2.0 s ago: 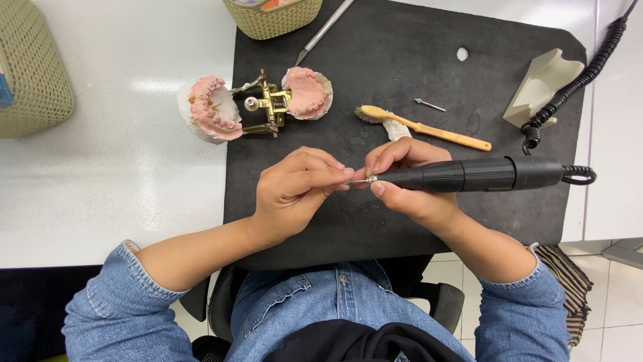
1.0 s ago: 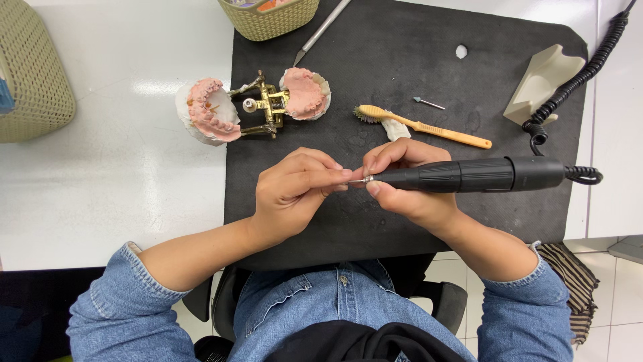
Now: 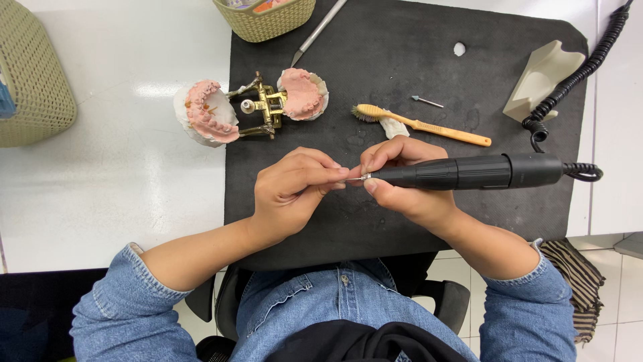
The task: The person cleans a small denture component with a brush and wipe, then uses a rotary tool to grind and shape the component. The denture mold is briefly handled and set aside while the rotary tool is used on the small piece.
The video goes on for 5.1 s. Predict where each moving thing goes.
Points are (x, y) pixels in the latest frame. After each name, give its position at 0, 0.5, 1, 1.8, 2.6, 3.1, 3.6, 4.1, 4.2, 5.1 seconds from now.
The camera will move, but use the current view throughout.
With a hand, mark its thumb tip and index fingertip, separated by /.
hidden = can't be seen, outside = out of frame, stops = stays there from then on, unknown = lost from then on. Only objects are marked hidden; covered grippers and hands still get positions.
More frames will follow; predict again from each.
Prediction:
black rotary handpiece: (463, 173) (462, 173) (460, 174) (460, 175) (463, 178) (463, 183) (460, 191) stops

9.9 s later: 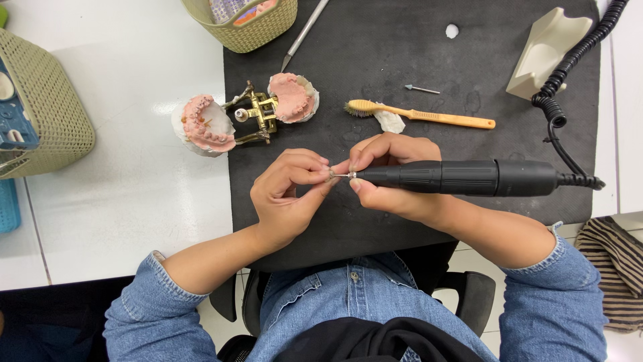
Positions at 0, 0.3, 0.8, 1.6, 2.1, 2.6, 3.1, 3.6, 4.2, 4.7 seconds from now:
left hand: (333, 182)/(324, 179) (334, 182)/(323, 180) (333, 183)/(323, 182) (332, 183)/(322, 182) (331, 182)/(321, 181) (331, 182)/(321, 181) (331, 182)/(321, 181) (331, 182)/(321, 179) (331, 177)/(321, 171) (326, 176)/(326, 164)

